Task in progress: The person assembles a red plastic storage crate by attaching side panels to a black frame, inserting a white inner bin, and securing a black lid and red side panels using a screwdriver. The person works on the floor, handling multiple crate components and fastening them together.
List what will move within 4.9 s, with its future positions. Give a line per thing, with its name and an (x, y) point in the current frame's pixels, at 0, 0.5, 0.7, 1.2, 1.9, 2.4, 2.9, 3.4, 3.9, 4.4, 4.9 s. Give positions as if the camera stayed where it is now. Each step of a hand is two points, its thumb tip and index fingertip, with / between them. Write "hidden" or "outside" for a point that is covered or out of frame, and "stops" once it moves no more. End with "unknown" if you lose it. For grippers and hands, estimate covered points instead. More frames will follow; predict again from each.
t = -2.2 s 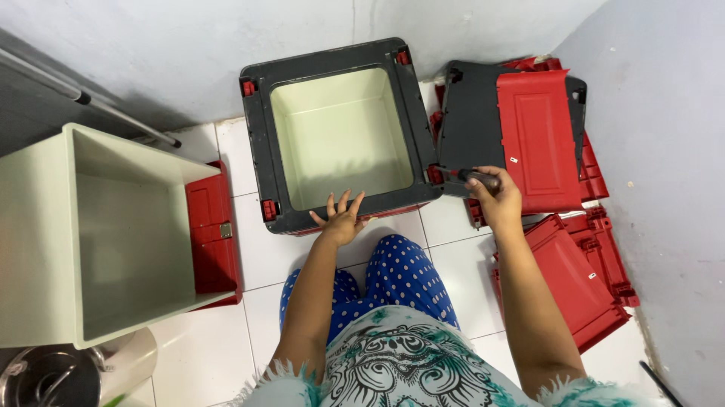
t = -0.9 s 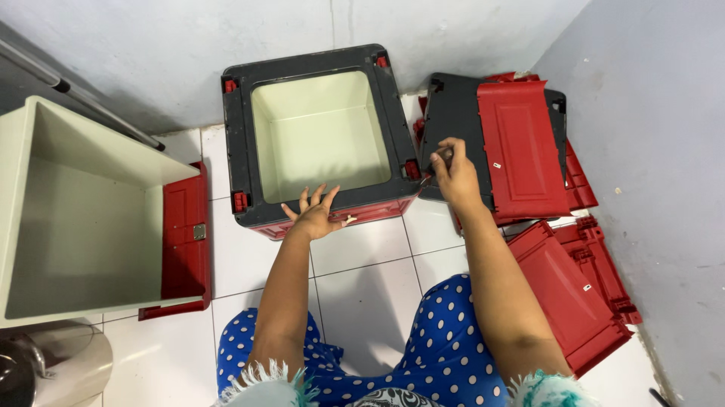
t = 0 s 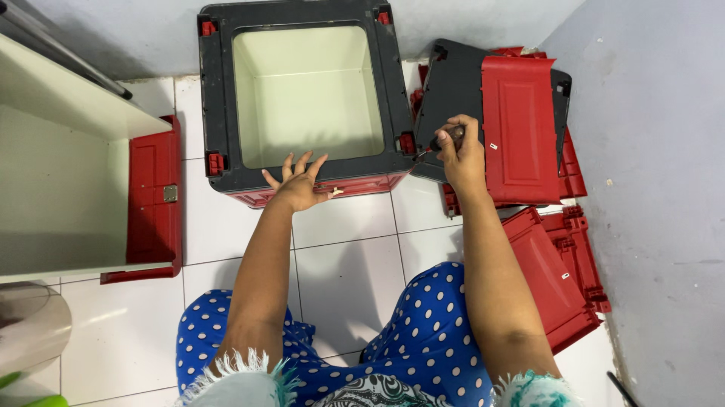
screwdriver with black and red handle: (439, 141) (428, 150) (431, 147) (433, 148) (427, 139) (426, 142) (425, 152) (424, 148) (416, 129) (267, 138) (176, 153)
left hand: (334, 199)/(325, 157) (334, 199)/(323, 160) (334, 200)/(325, 160) (333, 199)/(324, 160) (330, 199)/(320, 161) (332, 198)/(321, 160) (331, 199)/(320, 161) (328, 205)/(318, 158) (335, 206)/(322, 160) (223, 119)/(225, 110) (207, 154)/(198, 132)
right hand: (438, 131)/(449, 122) (432, 149)/(430, 128) (427, 152)/(430, 135) (427, 149)/(429, 137) (417, 142)/(421, 133) (422, 157)/(419, 142) (429, 162)/(423, 147) (419, 154)/(423, 138) (413, 128)/(417, 110) (273, 142)/(274, 126) (178, 160)/(170, 144)

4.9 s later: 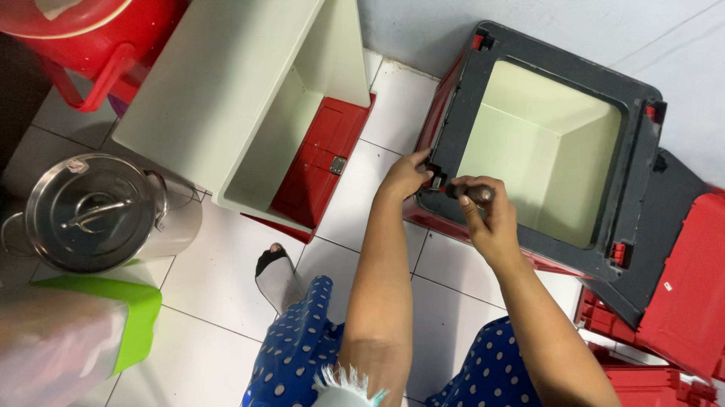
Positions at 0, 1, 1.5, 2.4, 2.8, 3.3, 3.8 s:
screwdriver with black and red handle: (467, 192) (453, 181) (452, 174) (441, 176) (442, 177) (439, 174) (445, 178)
left hand: (430, 175)/(427, 150) (433, 177)/(432, 157) (425, 178)/(425, 158) (414, 175)/(418, 160) stops
right hand: (461, 197)/(469, 184) (446, 190)/(453, 166) (444, 182)/(448, 163) (432, 193)/(437, 175) (435, 186)/(433, 172) (435, 189)/(435, 170) (440, 192)/(436, 172)

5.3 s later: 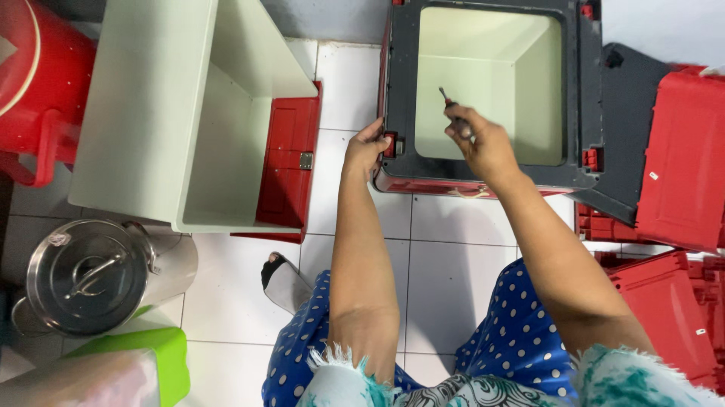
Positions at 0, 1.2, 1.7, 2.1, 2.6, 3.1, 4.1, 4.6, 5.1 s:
screwdriver with black and red handle: (457, 116) (447, 183) (428, 93) (394, 81) (395, 78) (427, 137) (485, 167) (488, 161) (509, 168)
red crate with black frame and white inner bin: (489, 90) (489, 90) (489, 90) (489, 90) (489, 90) (489, 90) (503, 110) (499, 110) (505, 124)
left hand: (389, 141)/(381, 122) (378, 114)/(375, 121) (376, 113)/(375, 118) (377, 112)/(373, 113) (377, 108)/(374, 110) (377, 104)/(376, 105) (395, 112)/(371, 89) (416, 141)/(389, 113) (479, 217)/(455, 168)
right hand: (447, 135)/(449, 116) (439, 189)/(444, 176) (424, 92)/(422, 83) (403, 96)/(399, 62) (399, 89)/(395, 65) (436, 152)/(436, 118) (494, 177)/(495, 161) (496, 173)/(498, 157) (513, 181)/(517, 160)

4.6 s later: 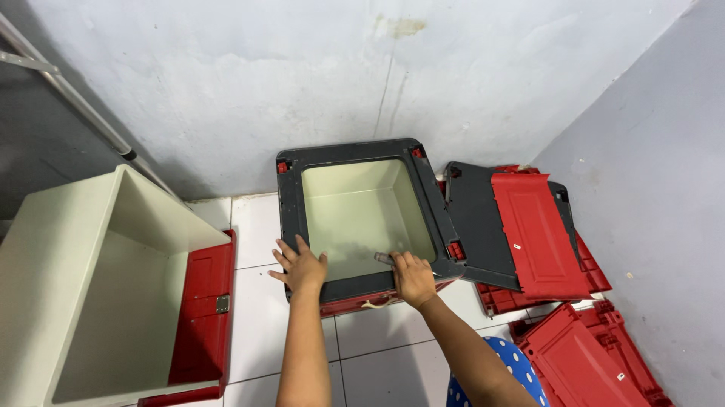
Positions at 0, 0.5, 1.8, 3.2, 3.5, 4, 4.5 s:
screwdriver with black and red handle: (385, 259) (401, 261) (558, 383) (460, 366) (447, 344) (570, 280) (532, 284)
red plastic side panel: (575, 362) (575, 362) (607, 384) (486, 266) (436, 250) (439, 288) (439, 310)
red crate with black frame and white inner bin: (367, 220) (377, 228) (382, 238) stops
left hand: (324, 255)/(298, 238) (392, 309)/(363, 271) (457, 307)/(446, 256) (420, 292)/(422, 277) (383, 308)/(385, 287) (356, 302)/(359, 294) (338, 300)/(335, 287)
right hand: (395, 267)/(391, 254) (408, 270)/(405, 253) (539, 383)/(550, 386) (464, 352)/(464, 341) (451, 347)/(439, 328) (544, 281)/(554, 271) (522, 298)/(517, 302)

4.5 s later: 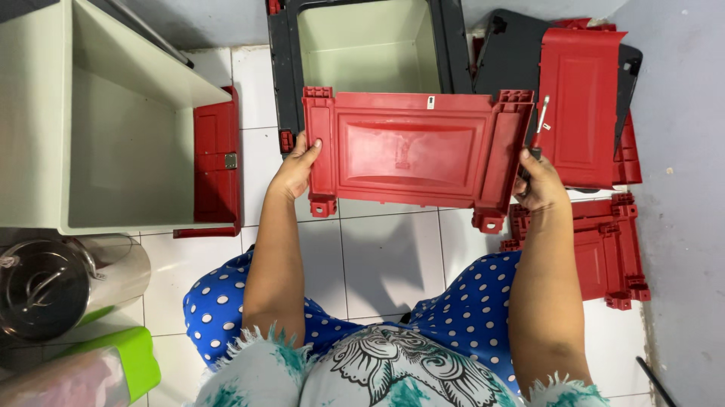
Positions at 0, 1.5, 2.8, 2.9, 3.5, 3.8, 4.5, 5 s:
screwdriver with black and red handle: (538, 133) (522, 117) (497, 107) (491, 109) (494, 106) (510, 101) (500, 106) (488, 109)
red plastic side panel: (413, 150) (502, 5) (483, 5) (480, 4) (481, 6) (494, 10) (490, 13) (485, 11)
red crate with black frame and white inner bin: (369, 54) (369, 54) (369, 54) (369, 54) (369, 54) (369, 54) (370, 79) (368, 77)
left hand: (319, 142)/(320, 130) (390, 172)/(378, 148) (393, 168)/(380, 143) stops
right hand: (521, 148)/(516, 155) (499, 116)/(513, 118) (485, 106)/(503, 106) (481, 106)/(501, 107) (481, 105)/(495, 104) (491, 99)/(507, 108) (486, 108)/(505, 102) (480, 112)/(501, 103)

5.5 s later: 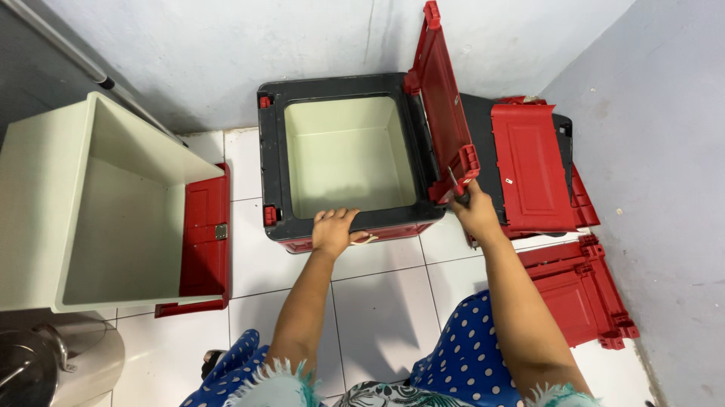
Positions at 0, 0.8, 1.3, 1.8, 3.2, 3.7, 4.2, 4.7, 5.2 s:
screwdriver with black and red handle: (459, 189) (473, 96) (407, 56) (400, 57) (391, 52) (404, 38) (382, 167) (358, 205) (368, 199)
red plastic side panel: (441, 107) (430, 121) (421, 125) (423, 126) (419, 123) (418, 121) (427, 122) stops
red crate with black frame and white inner bin: (349, 159) (337, 166) (328, 175) (331, 173) (331, 168) (330, 173) (329, 179) (328, 178) (317, 183)
left hand: (367, 236)/(355, 209) (350, 247)/(335, 224) (355, 254)/(339, 233) (358, 253)/(341, 238) (361, 251)/(342, 233) (359, 253)/(342, 237) (360, 264)/(345, 243) (309, 132)/(300, 108) (290, 119)/(280, 87)
right hand: (452, 199)/(459, 190) (454, 108)/(462, 92) (424, 75)/(421, 34) (415, 70)/(409, 40) (412, 68)/(403, 40) (393, 50)/(404, 37) (376, 156)/(375, 165) (354, 205)/(364, 203) (364, 205)/(365, 199)

